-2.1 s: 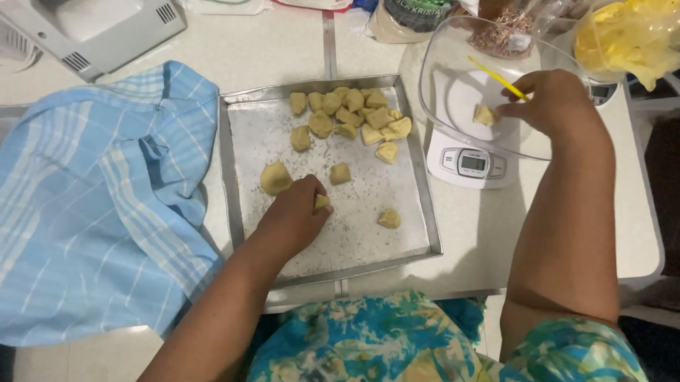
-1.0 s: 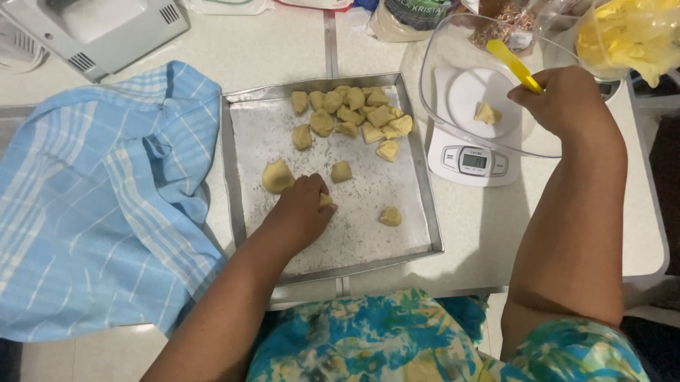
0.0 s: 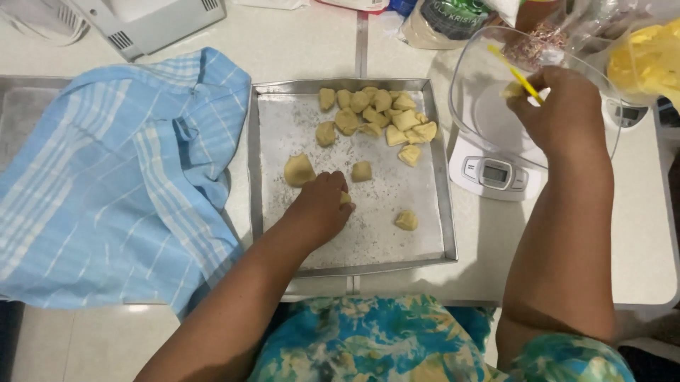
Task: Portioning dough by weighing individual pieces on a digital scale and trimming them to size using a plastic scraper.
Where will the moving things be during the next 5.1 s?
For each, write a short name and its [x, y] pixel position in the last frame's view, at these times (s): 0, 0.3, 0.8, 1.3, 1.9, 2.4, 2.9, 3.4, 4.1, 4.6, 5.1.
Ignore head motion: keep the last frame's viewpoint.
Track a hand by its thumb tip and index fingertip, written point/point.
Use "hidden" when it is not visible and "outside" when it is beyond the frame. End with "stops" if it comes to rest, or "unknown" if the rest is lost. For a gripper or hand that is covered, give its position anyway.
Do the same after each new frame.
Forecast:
yellow plastic scraper: [517, 75] [371, 93] [358, 151] [513, 81] [547, 69] [540, 74] [535, 80] [507, 100] [417, 185] [400, 205] [389, 207]
small dough piece: [513, 91] [452, 110] [363, 138] stops
small dough piece: [361, 171] [361, 171] [367, 165] [510, 116] [511, 123] [511, 123] [511, 123] [511, 120] [390, 200] [377, 187] [374, 192]
left hand: [351, 205]/[345, 196] [344, 205]/[341, 195] [345, 203]/[343, 195] [352, 204]/[346, 197] [352, 204]/[346, 197] [352, 205]/[346, 198] [352, 205]/[346, 197] [359, 202]/[354, 203] [400, 200]/[400, 189] [386, 193]/[385, 168] [384, 197]/[387, 176]
right hand: [513, 91]/[525, 94] [388, 114]/[385, 99] [374, 175]/[365, 156] [505, 130]/[515, 116] [540, 94]/[546, 98] [534, 95]/[542, 103] [529, 113]/[531, 109] [511, 128]/[517, 118] [407, 205]/[397, 172] [406, 216]/[398, 179] [403, 228]/[395, 188]

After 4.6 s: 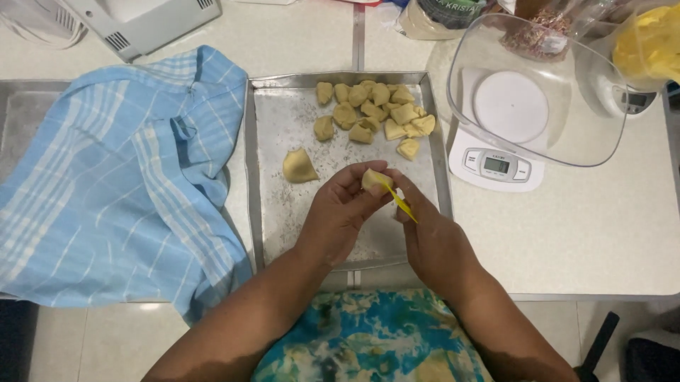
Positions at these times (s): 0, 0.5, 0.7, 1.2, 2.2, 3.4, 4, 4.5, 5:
yellow plastic scraper: [397, 199] [387, 202] [383, 198] [420, 212] [458, 187] [554, 64] [551, 66] [541, 72] [510, 82]
small dough piece: [374, 181] [371, 188] [366, 189] [355, 184] [420, 192] [512, 107] [512, 107] [512, 107] [515, 102]
left hand: [382, 188]/[382, 163] [381, 191]/[384, 171] [377, 189]/[378, 173] [350, 180]/[357, 166] [406, 219]/[387, 174] [356, 220]/[360, 187] [356, 220]/[360, 187] [357, 220]/[361, 187] [331, 218]/[356, 184]
right hand: [403, 211]/[395, 173] [402, 223]/[392, 182] [399, 219]/[393, 182] [436, 226]/[416, 203] [431, 201]/[429, 186] [586, 99]/[547, 90] [584, 102]/[545, 87] [560, 95]/[536, 92] [512, 103]/[528, 94]

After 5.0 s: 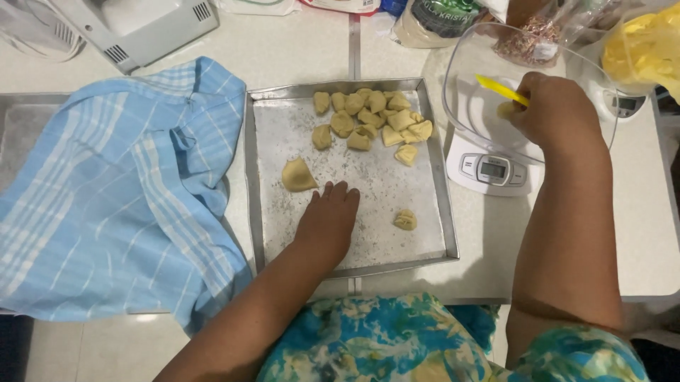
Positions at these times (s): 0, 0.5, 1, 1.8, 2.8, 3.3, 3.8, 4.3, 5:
yellow plastic scraper: [503, 90] [390, 90] [369, 192] [573, 55] [554, 67] [531, 85] [461, 67] [381, 95] [386, 211]
small dough piece: [508, 109] [395, 108] [379, 117] stops
small dough piece: hidden [358, 187] [367, 173] [391, 101] stops
left hand: [330, 225]/[354, 192] [354, 182]/[363, 172] [365, 178]/[364, 162] [375, 241]/[362, 201] [375, 241]/[363, 201] [374, 241]/[363, 201] [376, 240]/[363, 202] [373, 240]/[363, 202] [373, 239]/[364, 208]
right hand: [505, 110]/[521, 102] [395, 108]/[392, 86] [395, 198]/[375, 169] [577, 84]/[560, 85] [554, 87]/[553, 104] [532, 99]/[536, 101] [464, 92]/[474, 61] [417, 115]/[385, 89] [412, 230]/[400, 209]

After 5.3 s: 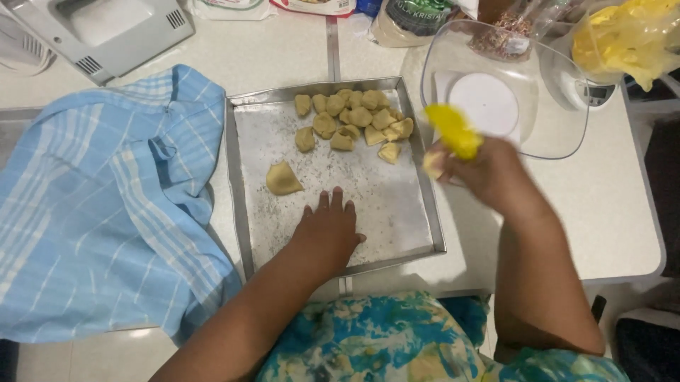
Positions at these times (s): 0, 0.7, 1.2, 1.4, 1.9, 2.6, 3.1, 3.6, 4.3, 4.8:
yellow plastic scraper: [454, 131] [517, 54] [530, 58] [525, 60] [518, 62] [488, 88] [498, 71] [390, 166] [405, 177] [400, 158]
small dough piece: [435, 163] [484, 112] [484, 112] [484, 112] [484, 112] [483, 113] [491, 93] [395, 187] hidden hidden
large dough lump: [283, 178] [283, 178] [283, 178] [283, 178] [283, 178] [283, 178] [289, 179] [290, 174] [349, 209] [350, 189]
left hand: [359, 238]/[349, 205] [358, 239]/[348, 200] [358, 239]/[348, 199] [359, 238]/[349, 200] [359, 238]/[349, 200] [356, 234]/[349, 201] [287, 189]/[288, 155] [299, 185]/[291, 156] [370, 229]/[360, 172] [357, 198]/[354, 171]
right hand: [444, 167]/[444, 157] [518, 74]/[528, 84] [531, 77]/[535, 90] [526, 79]/[529, 88] [521, 81]/[525, 94] [485, 109]/[498, 106] [489, 88]/[510, 80] [401, 190]/[395, 175] [350, 213]/[350, 181] [357, 181]/[360, 171]

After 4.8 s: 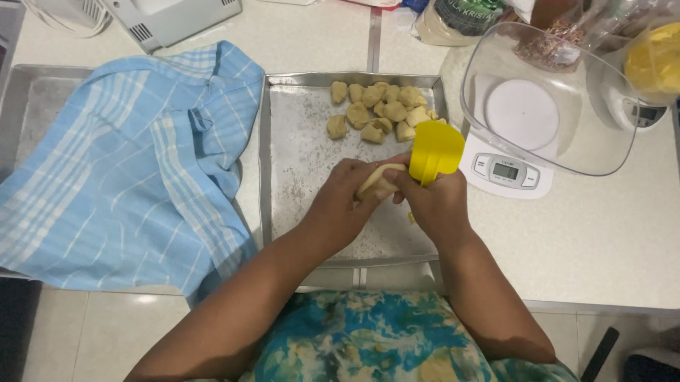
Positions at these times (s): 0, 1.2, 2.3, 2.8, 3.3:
yellow plastic scraper: [433, 154] [359, 169] [366, 178] [375, 175] [379, 174]
large dough lump: [379, 179] [355, 172] [336, 163] [343, 168] [347, 184]
left hand: [387, 188]/[386, 161] [353, 178]/[346, 169] [337, 161]/[331, 160] [332, 170]/[341, 160] [339, 185]/[347, 185]
right hand: [387, 173]/[391, 163] [375, 201]/[375, 198] [387, 220]/[389, 198] [392, 209]/[394, 205] [390, 198]/[392, 197]

